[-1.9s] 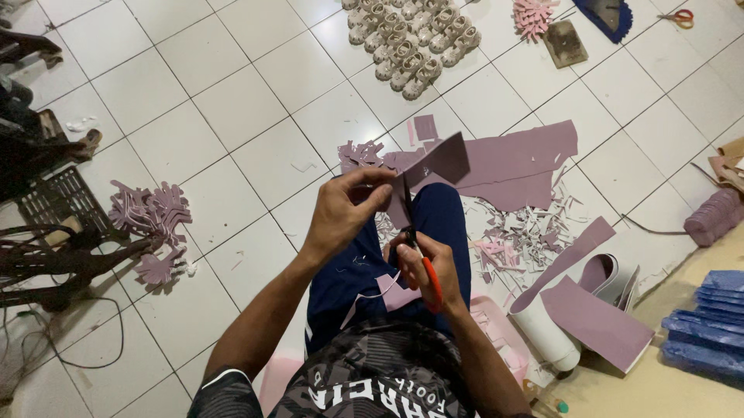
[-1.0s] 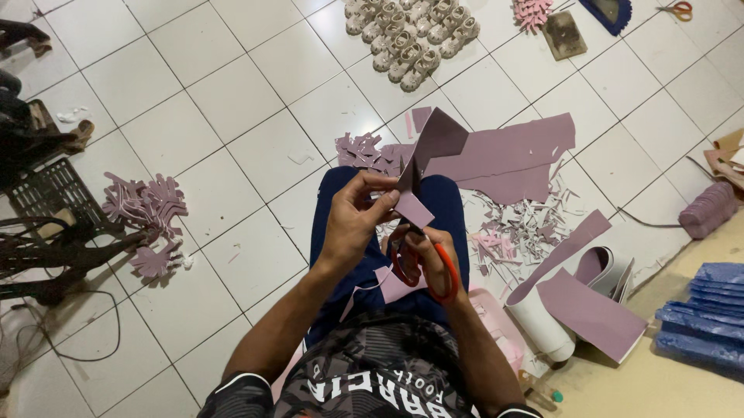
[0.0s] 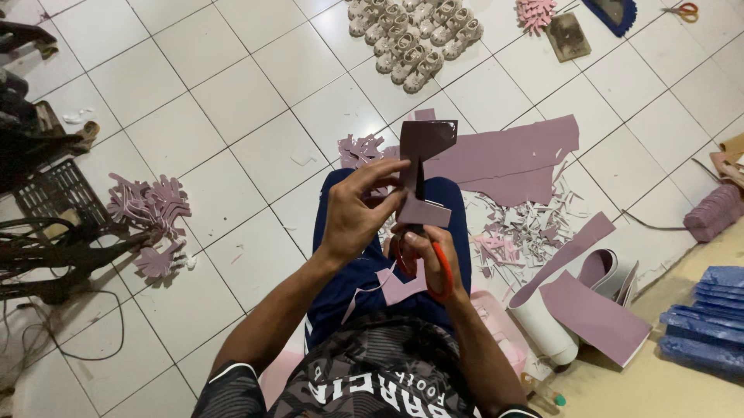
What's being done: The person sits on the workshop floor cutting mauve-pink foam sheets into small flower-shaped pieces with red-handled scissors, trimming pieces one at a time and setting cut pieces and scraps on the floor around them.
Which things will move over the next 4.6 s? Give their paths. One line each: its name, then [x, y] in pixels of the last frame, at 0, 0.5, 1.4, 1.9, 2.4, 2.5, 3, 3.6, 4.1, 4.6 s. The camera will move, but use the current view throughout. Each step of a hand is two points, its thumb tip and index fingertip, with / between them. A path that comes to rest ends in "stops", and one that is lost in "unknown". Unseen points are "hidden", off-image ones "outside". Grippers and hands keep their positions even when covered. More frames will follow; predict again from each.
red-handled scissors: [420, 232] [420, 234] [422, 239] [427, 238] [421, 227] [420, 225] [419, 223] [418, 222] [438, 226] [422, 234]
U-shaped mauve foam piece: [412, 175] [413, 182] [408, 206] [419, 224] [440, 213] [443, 207] [446, 202] [444, 205] [378, 212] [360, 213]
left hand: [403, 194]/[407, 162] [410, 199]/[408, 164] [401, 181]/[394, 148] [399, 193]/[407, 175] [400, 194]/[397, 182] [401, 193]/[397, 182] [401, 192]/[397, 181] [400, 193]/[394, 182] [372, 174]/[372, 164] [379, 188]/[385, 177]
right hand: [411, 235]/[396, 234] [409, 236]/[402, 250] [407, 244]/[400, 250] [415, 238]/[397, 236] [418, 232]/[398, 239] [416, 228]/[399, 240] [410, 225]/[403, 244] [410, 225]/[397, 237] [426, 229]/[416, 229] [408, 243]/[402, 230]

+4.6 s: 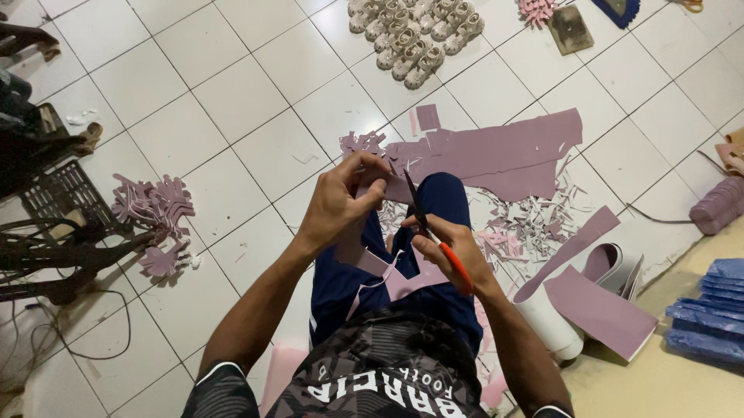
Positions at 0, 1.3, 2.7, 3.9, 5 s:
U-shaped mauve foam piece: [363, 209] [353, 162] [369, 182] [370, 189] [362, 173]
left hand: [382, 184]/[387, 173] [388, 174]/[380, 152] [398, 181]/[395, 162] [400, 196]/[391, 169] [396, 182]/[392, 165]
right hand: [412, 238]/[406, 225] [405, 226]/[424, 200] [413, 224]/[399, 219] [415, 226]/[406, 237] [407, 226]/[391, 216]

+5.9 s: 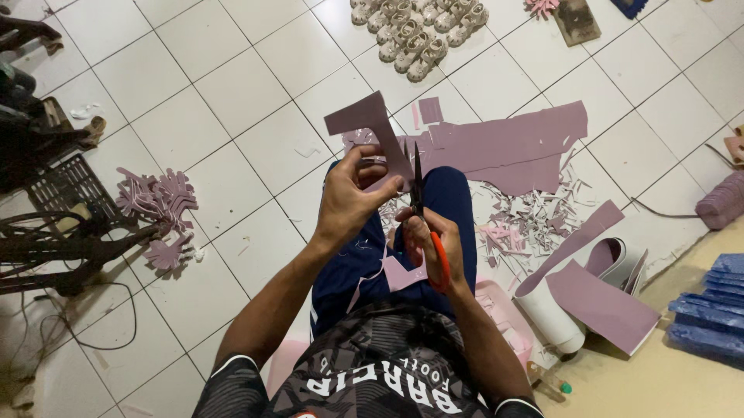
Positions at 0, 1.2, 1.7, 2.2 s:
U-shaped mauve foam piece: [386, 136] [404, 151] [410, 174] [398, 187]
left hand: [401, 182]/[385, 153] [401, 181]/[397, 161] [405, 191]/[405, 163] [390, 163]/[378, 135]
right hand: [415, 217]/[398, 220] [415, 222]/[399, 235] [409, 228]/[406, 237] [406, 236]/[397, 245]

